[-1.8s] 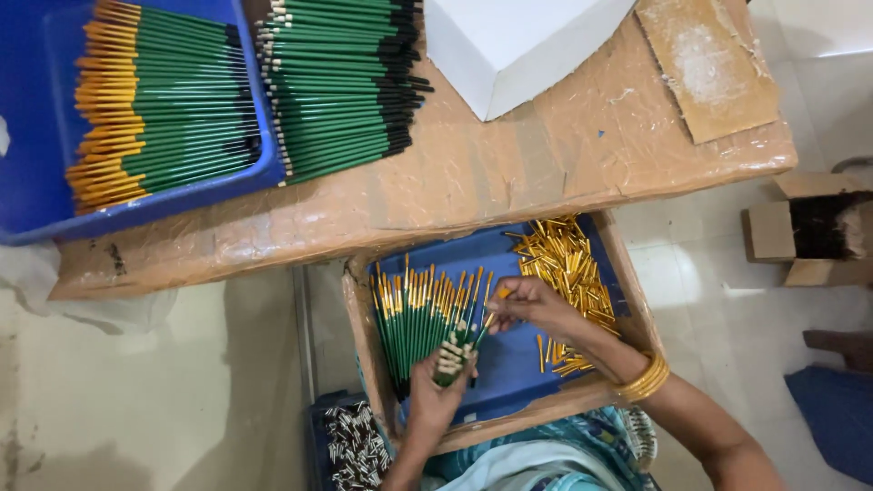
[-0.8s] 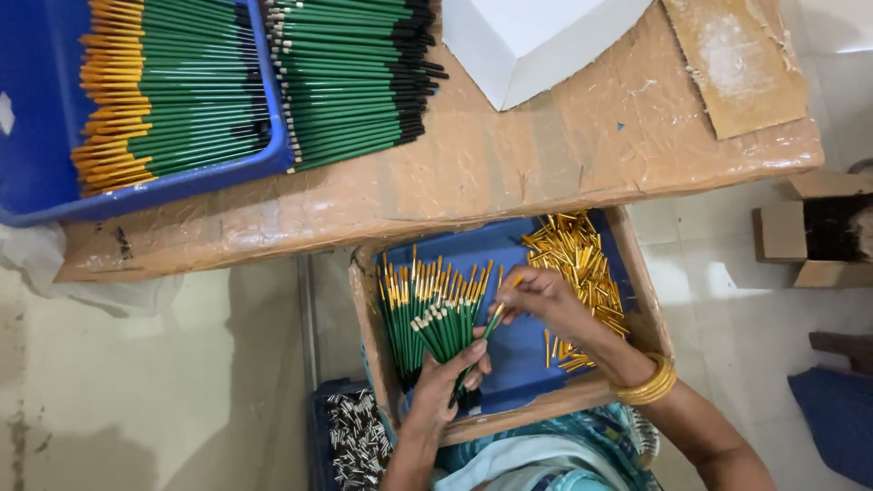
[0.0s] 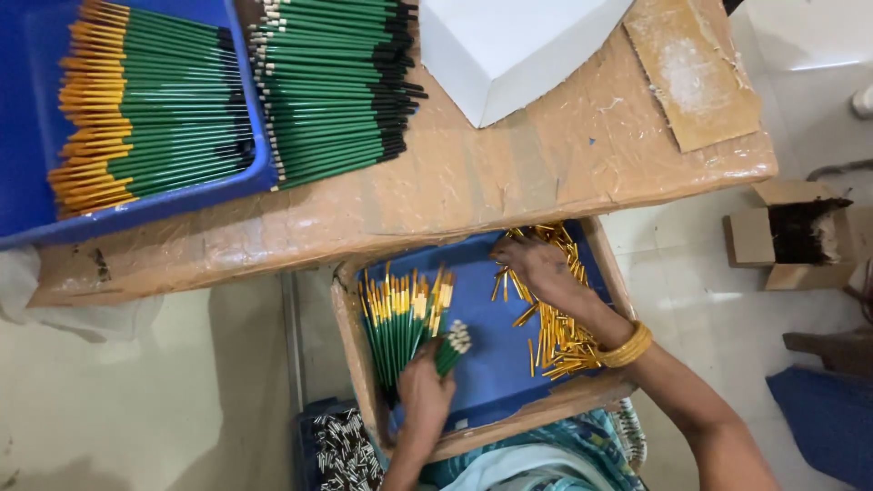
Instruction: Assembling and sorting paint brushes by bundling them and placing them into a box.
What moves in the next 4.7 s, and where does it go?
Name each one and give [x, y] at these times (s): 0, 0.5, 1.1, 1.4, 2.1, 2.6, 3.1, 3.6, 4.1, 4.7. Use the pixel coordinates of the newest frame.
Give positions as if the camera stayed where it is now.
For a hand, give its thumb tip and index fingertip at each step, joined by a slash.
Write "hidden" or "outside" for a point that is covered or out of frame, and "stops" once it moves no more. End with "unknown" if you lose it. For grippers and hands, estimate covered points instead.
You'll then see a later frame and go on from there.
bundle of green brush handles: [449, 349] [438, 339] [460, 367] [422, 361] [433, 343] [447, 370] [411, 352] [410, 348] [434, 338] [449, 353]
left hand: [446, 370]/[440, 336] [470, 346]/[466, 332] [455, 370]/[458, 348] [440, 365]/[435, 372] [458, 351]/[466, 347] [441, 379]/[439, 355] [442, 353]/[447, 345] [438, 354]/[438, 363] [462, 346]/[466, 333] [454, 356]/[443, 338]
right hand: [506, 262]/[496, 257] [506, 285]/[503, 289] [497, 305]/[495, 313] [524, 250]/[516, 237] [494, 292]/[493, 295] [508, 292]/[497, 285] [513, 250]/[497, 233] [513, 251]/[505, 236] [523, 261]/[519, 261] [494, 299]/[492, 304]

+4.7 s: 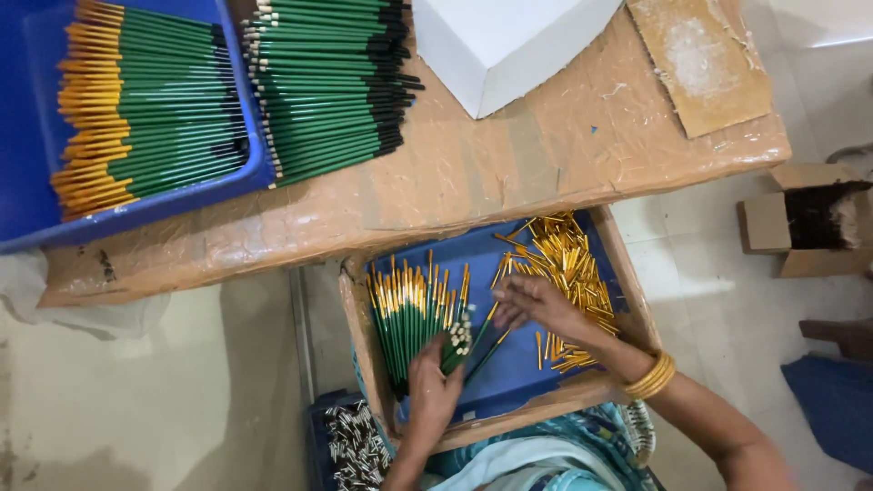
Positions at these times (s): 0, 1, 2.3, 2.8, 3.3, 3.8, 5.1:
bundle of green brush handles: [454, 348] [425, 350] [421, 360] [437, 335] [455, 363] [419, 346] [431, 343]
left hand: [459, 352]/[449, 333] [447, 358]/[440, 340] [442, 367]/[443, 358] [462, 343]/[468, 329] [452, 370]/[448, 346] [452, 353]/[455, 336] [455, 355]/[465, 342]
right hand: [500, 294]/[498, 299] [504, 258]/[511, 250] [482, 275]/[488, 267] [499, 278]/[497, 283] [484, 306]/[489, 313] [488, 282]/[486, 283] [491, 292]/[485, 298]

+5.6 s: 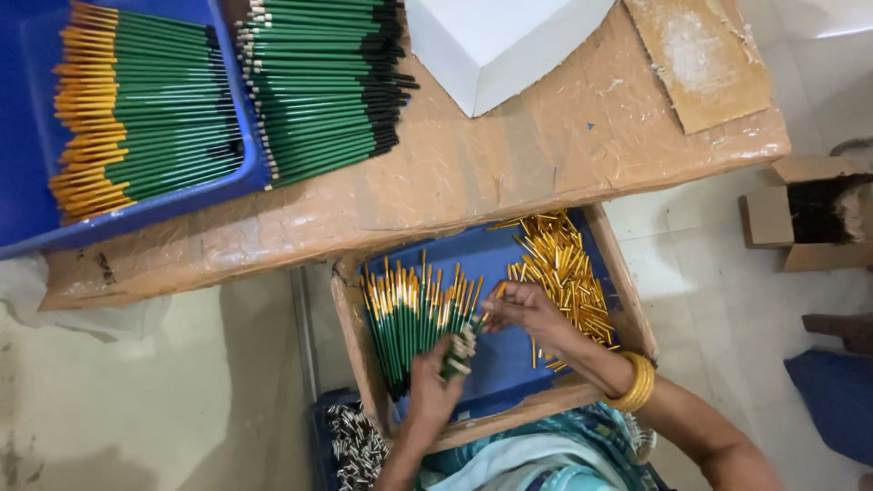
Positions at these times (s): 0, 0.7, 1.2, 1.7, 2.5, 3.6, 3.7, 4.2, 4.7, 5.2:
bundle of green brush handles: [456, 356] [413, 345] [437, 337] [436, 351] [436, 345] [422, 337] [430, 335] [440, 340] [462, 356] [442, 334]
left hand: [461, 367]/[462, 336] [441, 352]/[440, 332] [463, 344]/[469, 331] [424, 364]/[421, 336] [467, 354]/[468, 336] [451, 344]/[455, 328] [456, 341]/[463, 328] [432, 355]/[428, 317] [462, 376]/[463, 351] [463, 341]/[471, 325]
right hand: [489, 303]/[489, 309] [503, 246]/[502, 236] [502, 285]/[500, 288] [519, 281]/[505, 266] [498, 287]/[493, 291] [494, 263]/[495, 263] [498, 269]/[496, 275] [514, 300]/[508, 277] [530, 257]/[531, 249] [511, 275]/[506, 281]

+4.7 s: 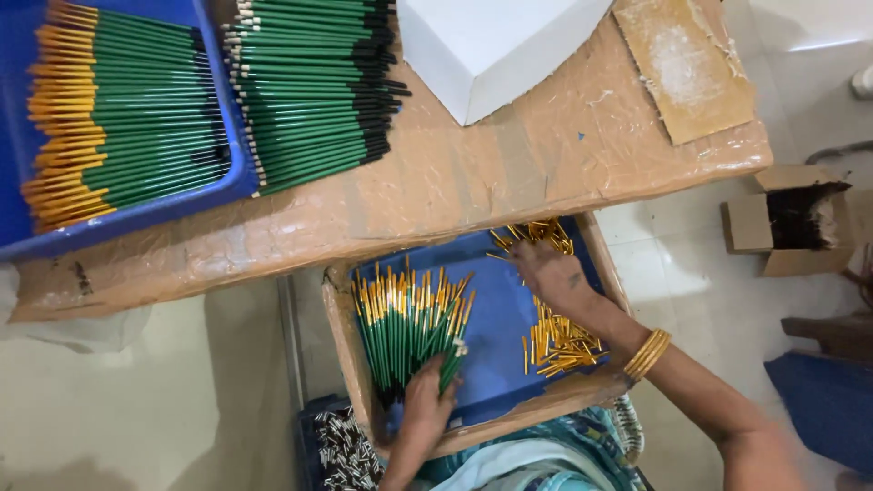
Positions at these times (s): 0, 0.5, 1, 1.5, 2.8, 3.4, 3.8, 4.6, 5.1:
bundle of green brush handles: [450, 364] [430, 344] [454, 365] [418, 358] [430, 347] [416, 366] [430, 346] [419, 360] [446, 343]
green paint brush with gold tip: hidden hidden hidden hidden [459, 338] [483, 345] [500, 349] stops
left hand: [450, 384]/[450, 359] [452, 351]/[460, 334] [443, 376]/[448, 344] [437, 366]/[441, 343] [447, 355]/[455, 340] [430, 378]/[429, 364] [441, 355]/[448, 337] [425, 380]/[426, 363] [456, 347]/[466, 337]
right hand: [518, 263]/[519, 255] [500, 283]/[495, 289] [481, 314]/[482, 317] [480, 282]/[477, 281] [487, 291]/[482, 294] [482, 259]/[490, 259] [482, 275]/[476, 277] [499, 264]/[497, 253] [495, 288]/[491, 289]

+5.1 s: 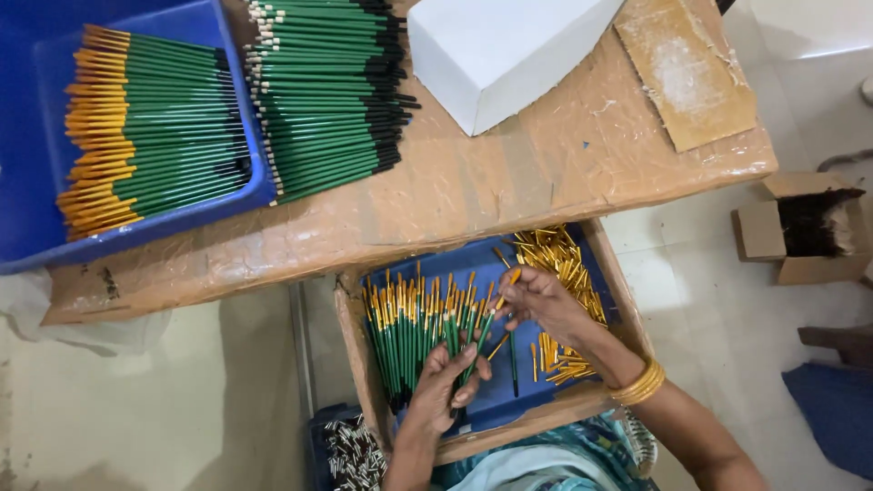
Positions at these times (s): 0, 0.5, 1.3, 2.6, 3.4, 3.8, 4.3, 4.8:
bundle of green brush handles: [460, 344] [448, 358] [459, 353] [462, 363] [475, 354] [476, 352] hidden hidden
thick bundle of green brush handles: hidden hidden hidden hidden hidden hidden [336, 173] [332, 145]
left hand: [470, 347]/[479, 338] [444, 369]/[442, 350] [480, 356]/[480, 341] [459, 373]/[461, 356] [467, 355]/[481, 340] [471, 358]/[481, 348] [445, 374]/[439, 355] [428, 367]/[429, 350]
right hand: [508, 289]/[504, 291] [489, 290]/[498, 269] [496, 304]/[501, 310] [489, 314]/[493, 315] [508, 300]/[504, 297] [504, 303]/[501, 309] [388, 223]/[372, 169] [336, 135]/[330, 121]

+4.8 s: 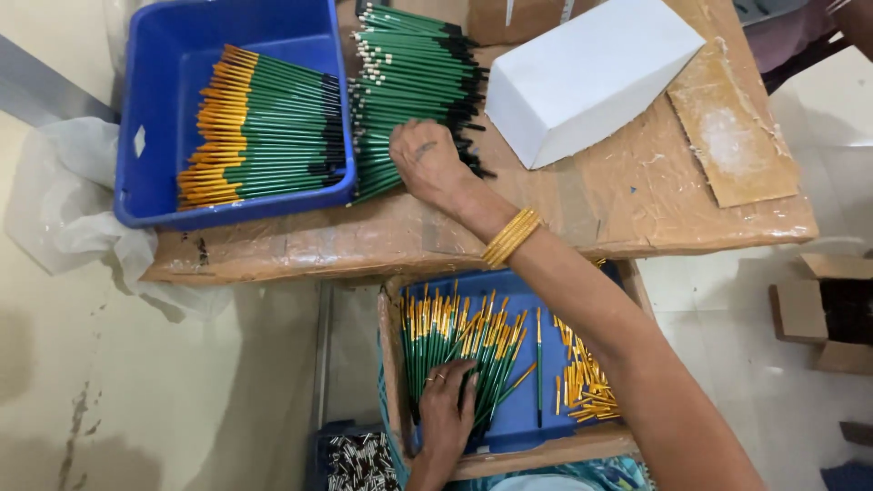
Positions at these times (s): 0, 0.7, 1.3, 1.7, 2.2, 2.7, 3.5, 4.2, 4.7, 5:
thick bundle of green brush handles: [409, 166] [580, 136] [671, 204] [650, 190] [796, 257] [745, 185] [695, 69] [650, 81] [747, 51] [818, 65]
white cardboard box: [588, 79] [588, 79] [588, 79] [588, 79] [588, 79] [691, 77] outside outside [652, 0] [663, 39]
left hand: [470, 378]/[472, 363] [489, 253]/[473, 215] [725, 251]/[731, 142] [702, 178]/[678, 145] [756, 256]/[709, 170] [622, 162]/[571, 73] [472, 154]/[448, 115] [489, 154]/[418, 137] [547, 118]/[500, 79] [603, 143]/[543, 77]
right hand: [413, 158]/[411, 146] [551, 166]/[563, 121] [620, 230]/[628, 176] [615, 256]/[635, 173] [757, 350]/[766, 335] [709, 166]/[733, 170] [680, 32]/[703, 43] [620, 54]/[641, 70] outside/[771, 12] [856, 10]/[872, 20]

